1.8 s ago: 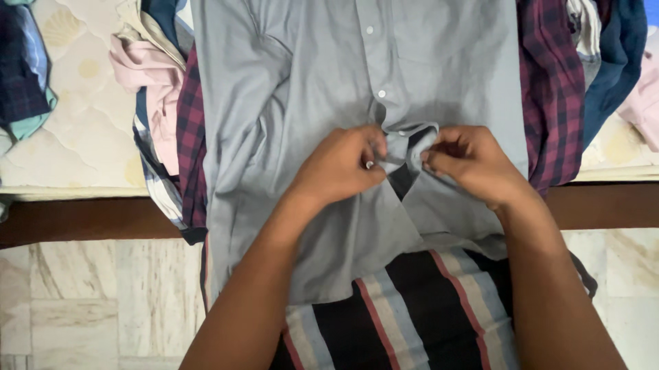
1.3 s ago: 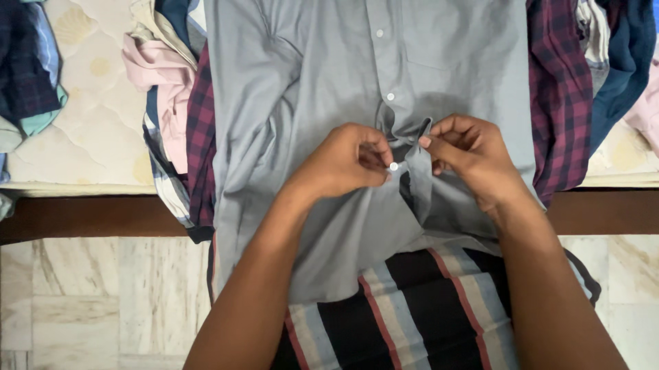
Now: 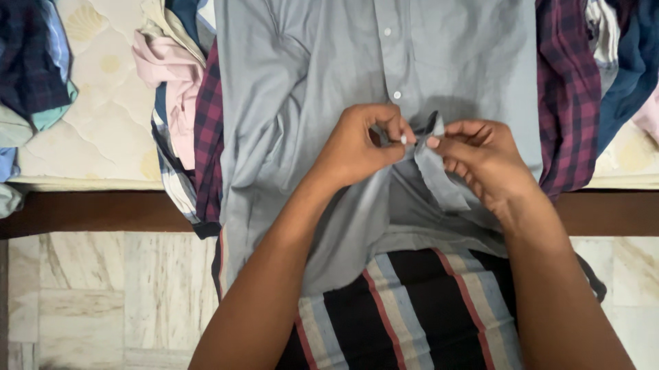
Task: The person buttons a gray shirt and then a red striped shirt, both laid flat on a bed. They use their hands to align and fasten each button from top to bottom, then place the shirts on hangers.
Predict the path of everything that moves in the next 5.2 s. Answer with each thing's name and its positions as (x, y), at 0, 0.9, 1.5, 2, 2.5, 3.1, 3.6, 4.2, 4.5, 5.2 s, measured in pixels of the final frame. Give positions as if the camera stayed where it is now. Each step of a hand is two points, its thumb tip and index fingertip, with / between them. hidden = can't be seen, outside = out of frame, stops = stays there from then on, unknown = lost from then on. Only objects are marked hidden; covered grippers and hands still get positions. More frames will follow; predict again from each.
left hand: (404, 147)/(387, 143) (409, 145)/(408, 141) (412, 149)/(411, 135) (411, 148)/(409, 141) (411, 147)/(405, 143) (405, 144)/(403, 139) (404, 140)/(402, 134) stops
right hand: (434, 143)/(438, 139) (429, 136)/(430, 130) (422, 144)/(425, 139) (429, 137)/(428, 132) (424, 141)/(423, 134) (419, 144)/(420, 137) (425, 139)/(428, 131) (421, 138)/(425, 136) (419, 136)/(420, 136) (421, 139)/(419, 134)

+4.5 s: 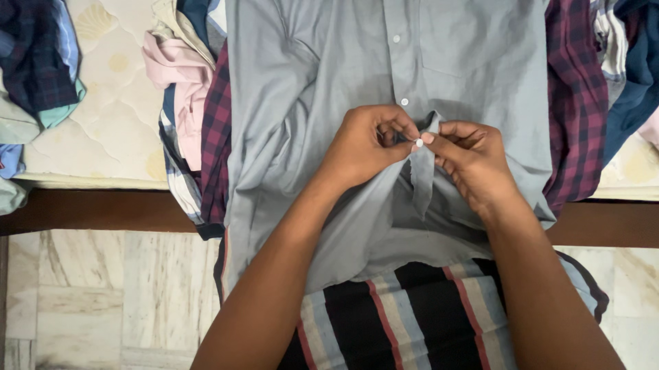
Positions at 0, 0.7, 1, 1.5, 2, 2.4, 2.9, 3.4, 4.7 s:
left hand: (415, 147)/(412, 138) (416, 145)/(411, 135) (413, 145)/(408, 135) (412, 143)/(410, 134) (414, 144)/(402, 137) (412, 137)/(411, 119) (442, 147)/(440, 135) (448, 141)/(445, 140) outside
right hand: (426, 138)/(427, 138) (427, 140)/(426, 135) (424, 143)/(426, 136) (421, 144)/(422, 140) (416, 144)/(417, 138) (419, 145)/(421, 139) (444, 150)/(453, 145) (451, 149)/(463, 143) (410, 200)/(423, 198)

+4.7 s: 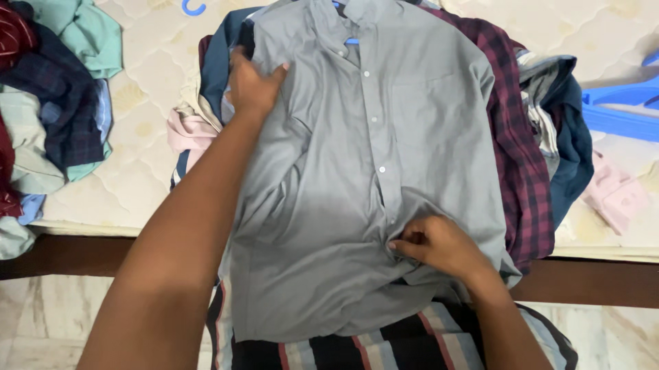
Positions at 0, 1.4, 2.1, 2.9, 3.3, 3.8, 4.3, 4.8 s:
gray button-up shirt: (366, 175) (378, 192) (373, 210) (371, 214) (369, 210) (367, 205) (371, 207) (366, 210)
blue plastic hanger: (345, 15) (422, 57) (395, 122) (395, 127) (400, 120) (400, 108) (402, 107) (395, 111)
left hand: (286, 69)/(238, 48) (372, 88)/(355, 69) (350, 129)/(342, 115) (335, 113)/(348, 129) (334, 108)/(337, 117) (362, 128)/(345, 128) (363, 119)/(351, 123) (354, 125)/(345, 120)
right hand: (392, 248)/(405, 248) (415, 182)/(442, 154) (435, 127)/(437, 121) (457, 124)/(437, 126) (462, 117)/(439, 113) (444, 130)/(441, 121) (443, 122)/(441, 130) (433, 133)/(450, 141)

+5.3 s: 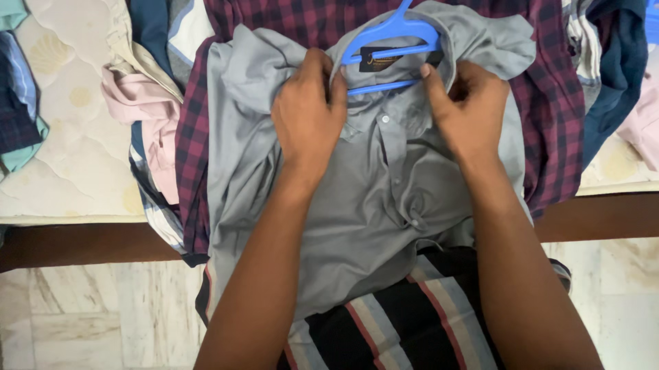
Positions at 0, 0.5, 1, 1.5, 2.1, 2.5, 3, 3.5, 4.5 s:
gray button-up shirt: (366, 173) (366, 174) (366, 173) (371, 175) (374, 172) (379, 175) (387, 174) (434, 72) (408, 78)
blue plastic hanger: (391, 36) (388, 35) (392, 28) (386, 26) (385, 19) (393, 14) (406, 7) outside outside
left hand: (339, 71)/(325, 70) (345, 70)/(325, 75) (352, 90)/(333, 101) (349, 74)/(332, 95) (352, 71)/(347, 95) (353, 73)/(347, 98) (354, 78)/(343, 52) (275, 93)/(233, 14) (326, 203)/(283, 188)
right hand: (426, 72)/(445, 96) (428, 67)/(440, 87) (425, 73)/(432, 104) (423, 71)/(428, 107) (417, 73)/(423, 107) (493, 65)/(514, 51) (491, 37)/(500, 21) outside (517, 166)/(570, 134)

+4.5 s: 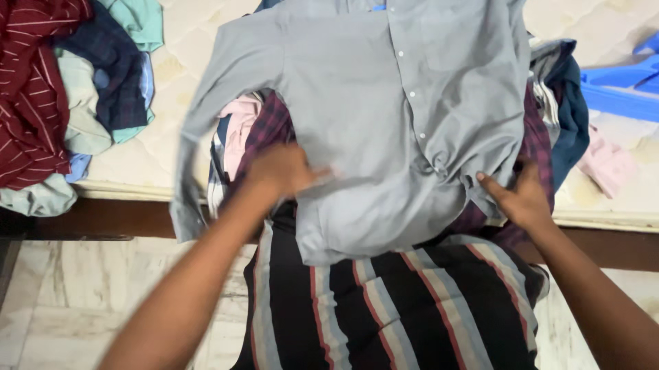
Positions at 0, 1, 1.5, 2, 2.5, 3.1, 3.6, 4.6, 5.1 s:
gray button-up shirt: (399, 113) (363, 99) (358, 105) (397, 118) (391, 97) stops
red shirt with white stripes: (29, 98) (29, 98) (29, 98) (29, 98) (29, 98) (29, 98) outside (245, 137) (221, 168)
left hand: (330, 176)/(298, 169) (264, 215)/(256, 205) (235, 201)/(227, 186) (292, 239)/(282, 217) (266, 215)/(262, 213) (113, 145)/(99, 127) (40, 103)/(10, 100) (341, 123)/(339, 102) (356, 204)/(330, 164)
right hand: (480, 176)/(518, 158) (553, 197)/(564, 200) (444, 169)/(440, 160) (492, 244)/(490, 233) (470, 169)/(468, 159) (357, 177)/(380, 116) (357, 181)/(378, 118) (346, 97)/(341, 107) (351, 125)/(335, 134)

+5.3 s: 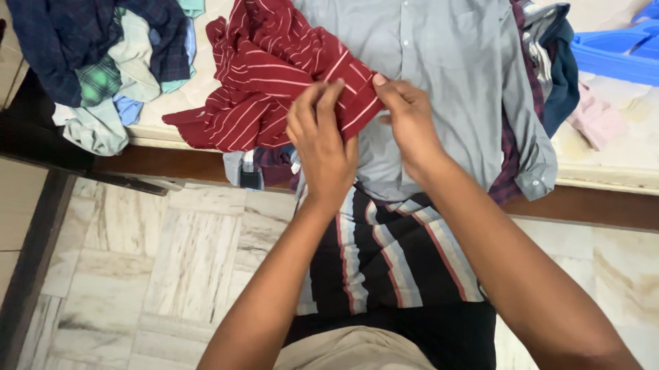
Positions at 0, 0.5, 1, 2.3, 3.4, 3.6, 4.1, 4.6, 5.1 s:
red shirt with white stripes: (283, 82) (328, 139) (389, 150) (414, 183) (403, 192) (401, 192) (409, 174) stops
left hand: (348, 130)/(339, 86) (366, 114)/(380, 94) (379, 85)/(365, 80) (348, 53)/(341, 14) (360, 152)/(348, 88) (359, 156)/(345, 92) stops
right hand: (380, 80)/(369, 94) (427, 89)/(420, 85) (519, 60)/(511, 35) (500, 84)/(523, 34) (426, 173)/(430, 108) (424, 176)/(428, 110) (551, 80)/(593, 56) (592, 71)/(600, 72) (638, 87)/(634, 89)

